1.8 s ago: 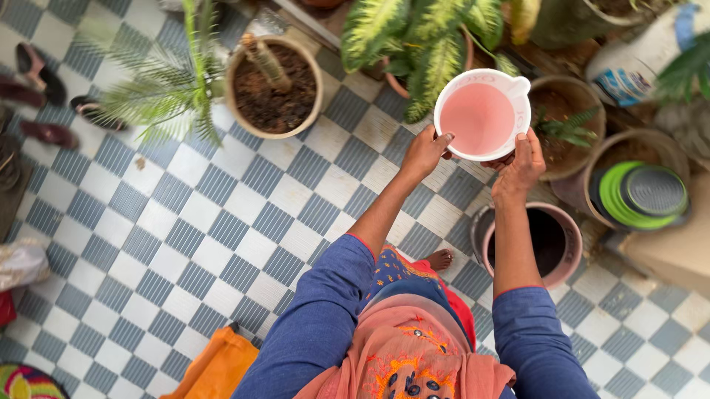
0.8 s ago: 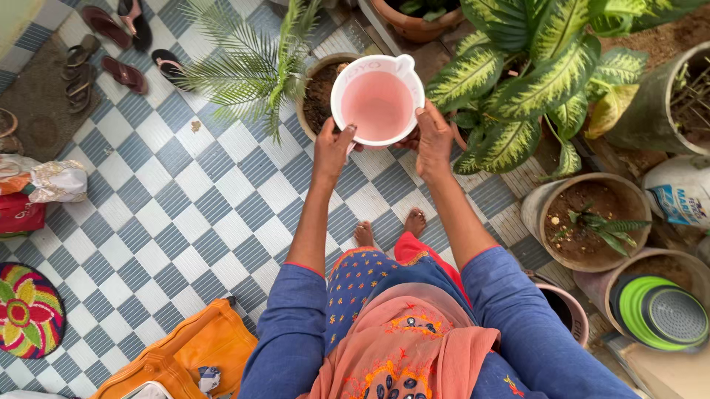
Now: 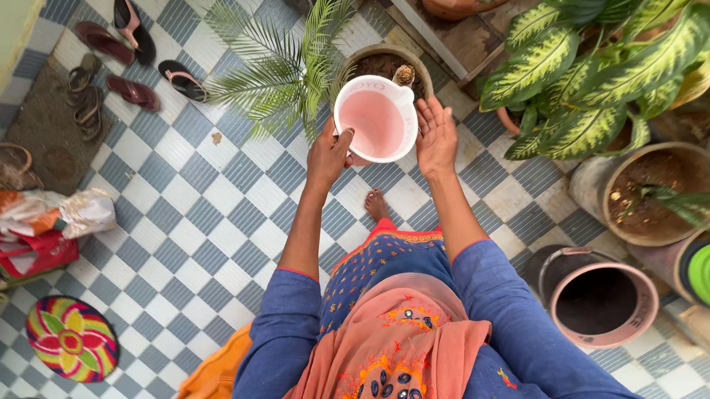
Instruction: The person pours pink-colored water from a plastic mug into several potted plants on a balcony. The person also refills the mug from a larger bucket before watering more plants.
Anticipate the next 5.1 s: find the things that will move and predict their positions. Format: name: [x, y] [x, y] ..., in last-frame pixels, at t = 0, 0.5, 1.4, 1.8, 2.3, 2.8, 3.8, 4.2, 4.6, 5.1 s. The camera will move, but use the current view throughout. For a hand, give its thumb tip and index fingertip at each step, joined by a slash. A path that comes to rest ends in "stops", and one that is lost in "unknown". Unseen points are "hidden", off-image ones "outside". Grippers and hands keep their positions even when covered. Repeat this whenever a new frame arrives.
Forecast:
pink plastic mug with white rim: [374, 120] [376, 135] stops
left hand: [350, 132]/[346, 117] [357, 140]/[350, 132] [368, 129]/[344, 118] [372, 129]/[347, 119] [372, 131]/[346, 121] [368, 133]/[342, 123] [380, 134]/[350, 120] stops
right hand: [452, 104]/[428, 91] [444, 99]/[416, 85] [433, 102]/[407, 88] [431, 105]/[405, 91] [427, 109]/[402, 96] [422, 111]/[398, 97] [418, 117]/[395, 104] [416, 122]/[392, 109] stops

